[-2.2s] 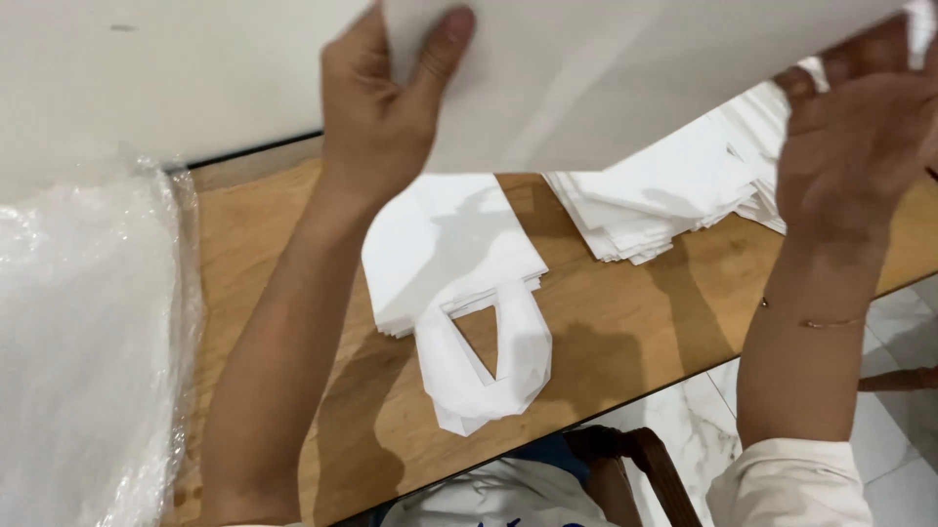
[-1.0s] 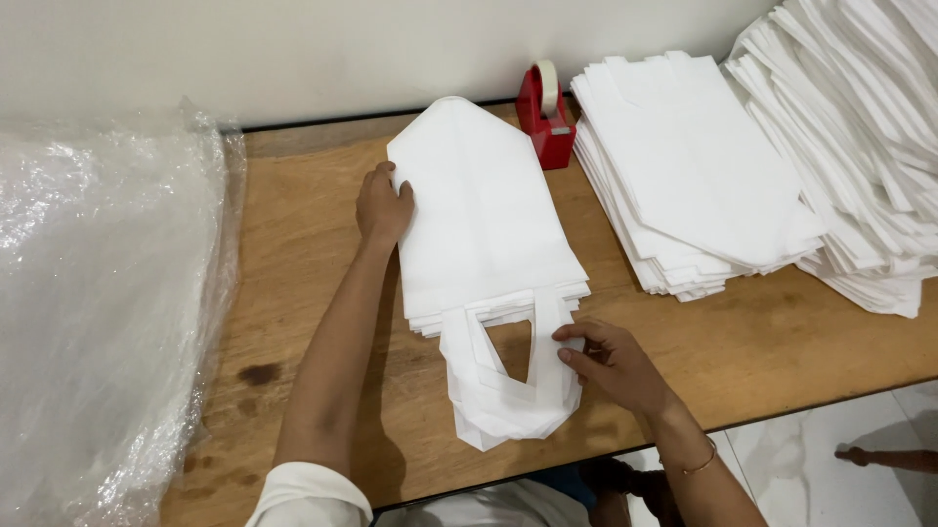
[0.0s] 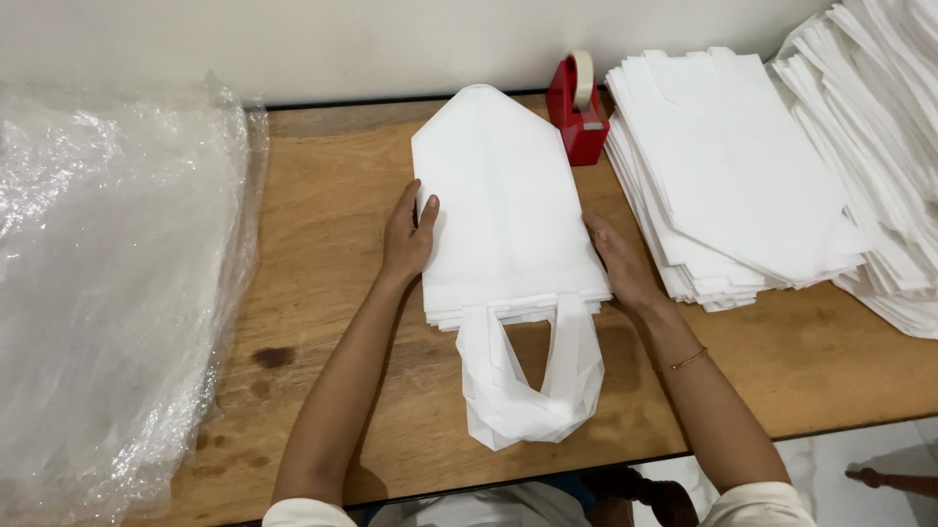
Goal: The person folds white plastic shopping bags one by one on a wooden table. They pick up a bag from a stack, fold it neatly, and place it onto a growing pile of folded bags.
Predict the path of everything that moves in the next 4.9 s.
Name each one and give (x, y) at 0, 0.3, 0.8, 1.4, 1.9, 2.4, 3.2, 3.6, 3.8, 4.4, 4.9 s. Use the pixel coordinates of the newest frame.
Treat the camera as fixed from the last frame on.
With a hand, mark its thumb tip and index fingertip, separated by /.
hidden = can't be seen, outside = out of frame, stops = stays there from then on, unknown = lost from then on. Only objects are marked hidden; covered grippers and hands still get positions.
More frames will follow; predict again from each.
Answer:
left hand: (432, 191)/(416, 183) (436, 197)/(420, 186) (438, 195)/(421, 184) (442, 191)/(426, 182) (449, 190)/(430, 180) (448, 193)/(427, 179) (448, 313)/(447, 276) (451, 325)/(444, 278) stops
right hand: (596, 220)/(582, 211) (603, 225)/(585, 215) (603, 225)/(584, 215) (601, 218)/(582, 210) (600, 213)/(581, 206) (594, 222)/(580, 210) (585, 299)/(575, 254) (583, 307)/(573, 255) stops

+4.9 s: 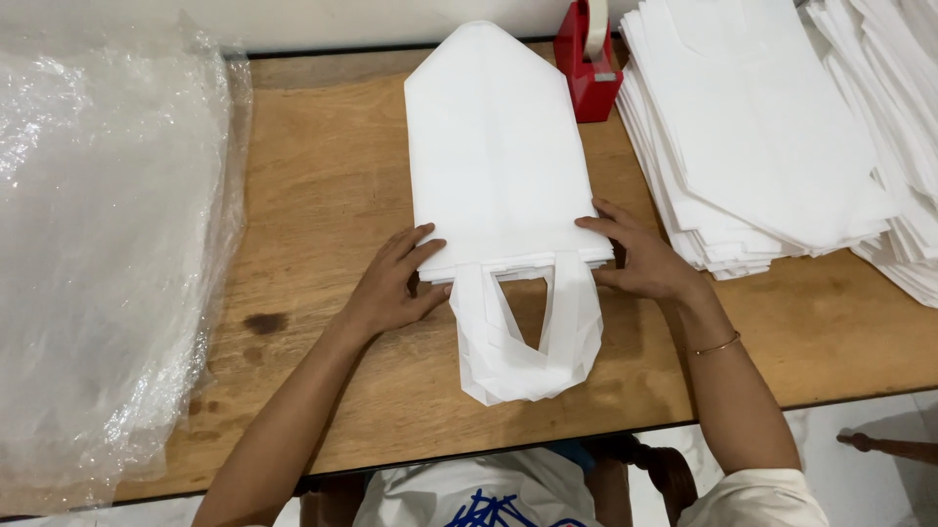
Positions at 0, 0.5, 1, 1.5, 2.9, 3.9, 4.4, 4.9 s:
white bag with handles: (498, 161) (500, 157) (501, 156) (508, 156) (552, 182) hidden hidden hidden
white bag with handles: (750, 116) (750, 116) (750, 116) (750, 116) outside (507, 155) (508, 166) (513, 159)
left hand: (449, 290)/(445, 241) (443, 270)/(436, 236) (449, 274)/(433, 226) (444, 252)/(424, 210) outside (437, 138)/(405, 111) (440, 149)/(414, 127) (445, 153)/(422, 137)
right hand: (587, 276)/(577, 221) (590, 266)/(583, 217) (597, 258)/(588, 204) (604, 242)/(600, 193) outside (586, 321)/(574, 280) (592, 345)/(578, 306) (606, 196)/(596, 169)

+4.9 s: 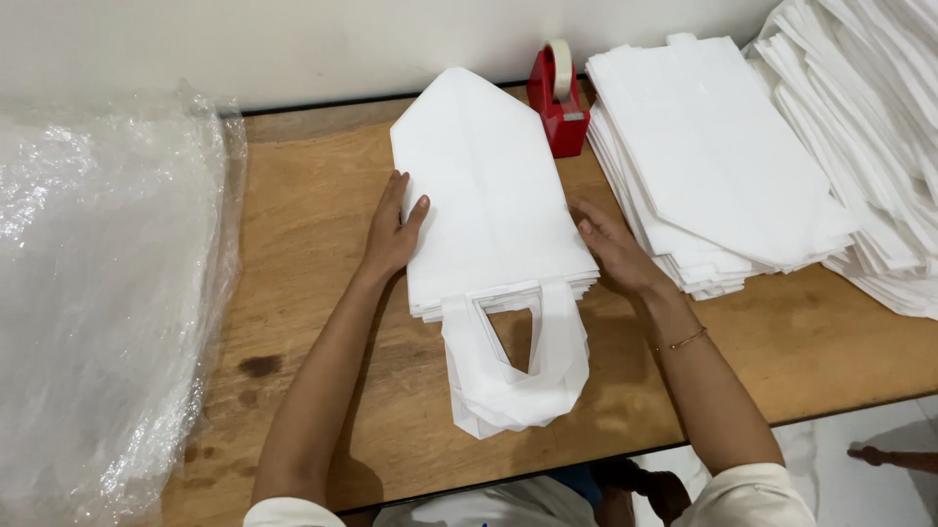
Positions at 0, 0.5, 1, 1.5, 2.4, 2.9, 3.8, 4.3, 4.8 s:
white bag with handles: (485, 196) (484, 197) (479, 197) (515, 203) (515, 203) (515, 203) hidden hidden hidden
white bag with handles: (714, 146) (714, 146) (714, 146) (714, 146) (732, 150) (640, 50) (486, 202) stops
left hand: (425, 192)/(404, 178) (434, 197)/(413, 184) (431, 195)/(411, 180) (496, 197)/(476, 150) (661, 175)/(670, 130) outside (416, 184)/(397, 173) (417, 181)/(389, 169) (387, 190)/(391, 176)
right hand: (579, 224)/(569, 199) (555, 255)/(557, 220) (556, 250)/(556, 215) (668, 220)/(698, 176) (848, 207)/(847, 224) outside (582, 316)/(568, 281) (592, 272)/(588, 258) (590, 219)/(575, 207)

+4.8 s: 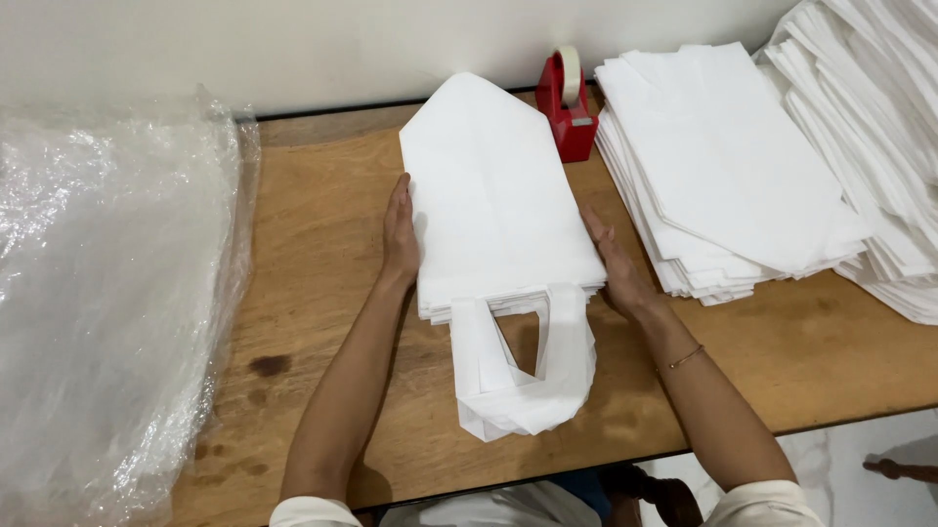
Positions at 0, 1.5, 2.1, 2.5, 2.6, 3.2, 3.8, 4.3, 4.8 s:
white bag with handles: (725, 154) (725, 154) (725, 154) (817, 149) (851, 148) (842, 173) (782, 46) (497, 111) (489, 211)
left hand: (399, 189)/(403, 175) (414, 182)/(408, 170) (600, 237)/(600, 173) (660, 268)/(691, 199) (658, 247)/(689, 188) (629, 245)/(666, 187) outside (396, 96)/(390, 95) (422, 188)/(405, 180)
right hand: (600, 218)/(586, 207) (611, 231)/(586, 205) (699, 251)/(743, 211) (728, 275)/(731, 260) (762, 266)/(762, 258) (768, 279)/(758, 260) outside (587, 286)/(634, 195) (580, 341)/(571, 297)

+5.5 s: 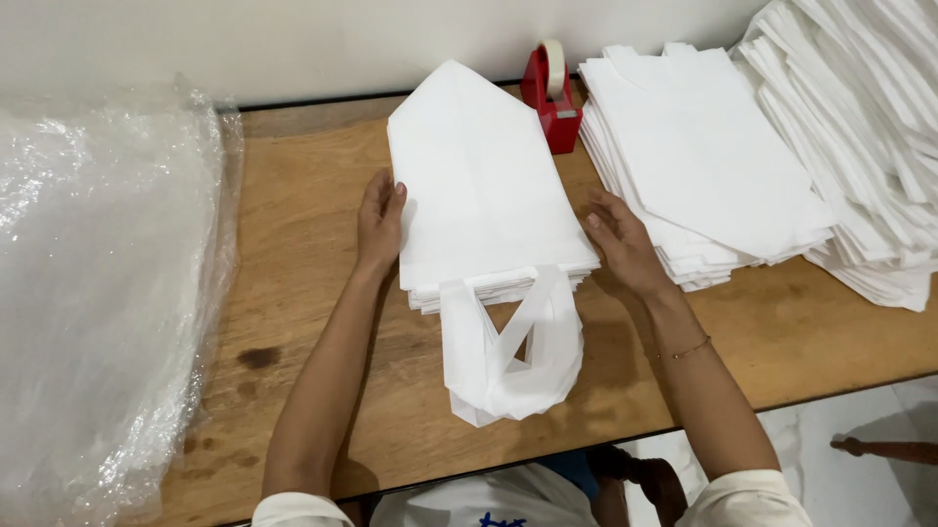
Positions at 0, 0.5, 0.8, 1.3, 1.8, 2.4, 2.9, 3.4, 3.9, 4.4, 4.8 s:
white bag with handles: (484, 186) (480, 184) (479, 183) (484, 181) (491, 178) (555, 175) (555, 175) (555, 175) (555, 175) (555, 175) hidden
white bag with handles: (701, 146) (701, 146) (701, 146) (701, 146) (701, 146) (701, 146) (707, 149) (624, 124) (501, 87) (477, 121) (484, 194)
left hand: (401, 177)/(384, 168) (395, 188)/(396, 178) (398, 188)/(399, 178) (399, 187)/(398, 177) (402, 187)/(394, 176) (611, 228)/(628, 174) (639, 237)/(679, 183) unknown
right hand: (585, 218)/(586, 196) (595, 208)/(564, 195) (596, 212)/(569, 195) (592, 205)/(566, 191) (597, 210)/(576, 185) (674, 265)/(716, 223) (751, 258)/(750, 249) outside (637, 238)/(603, 193) (588, 291)/(592, 255) (560, 341)/(548, 308)

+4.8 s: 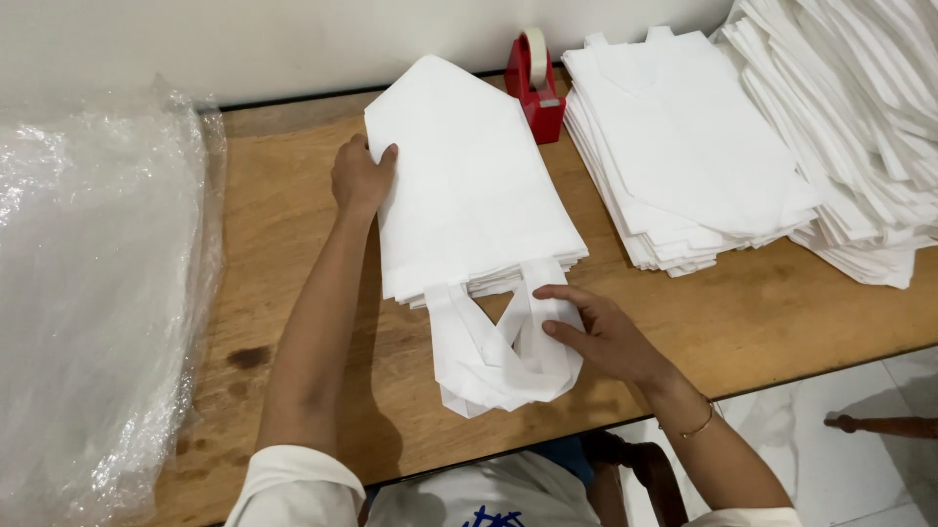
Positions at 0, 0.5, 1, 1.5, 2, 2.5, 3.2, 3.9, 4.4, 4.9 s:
white bag with handles: (469, 183) (469, 182) (467, 175) (465, 173) (467, 172) (466, 172) (466, 159) stops
white bag with handles: (686, 132) (686, 132) (686, 132) (686, 132) (686, 132) (686, 132) (686, 132) (697, 130) (716, 51) (471, 61)
left hand: (392, 151)/(370, 150) (390, 145)/(362, 138) (374, 185)/(377, 173) (382, 185)/(383, 176) (387, 181)/(384, 171) (384, 180)/(381, 171) (566, 189)/(564, 134) (627, 200)/(653, 142) unknown
right hand: (547, 328)/(535, 295) (578, 282)/(580, 250) (597, 181)/(563, 172) (597, 193)/(561, 181) (595, 187)/(559, 180) (584, 191)/(553, 179) (677, 215)/(718, 176) (758, 211)/(762, 204) outside (688, 257)/(643, 124)

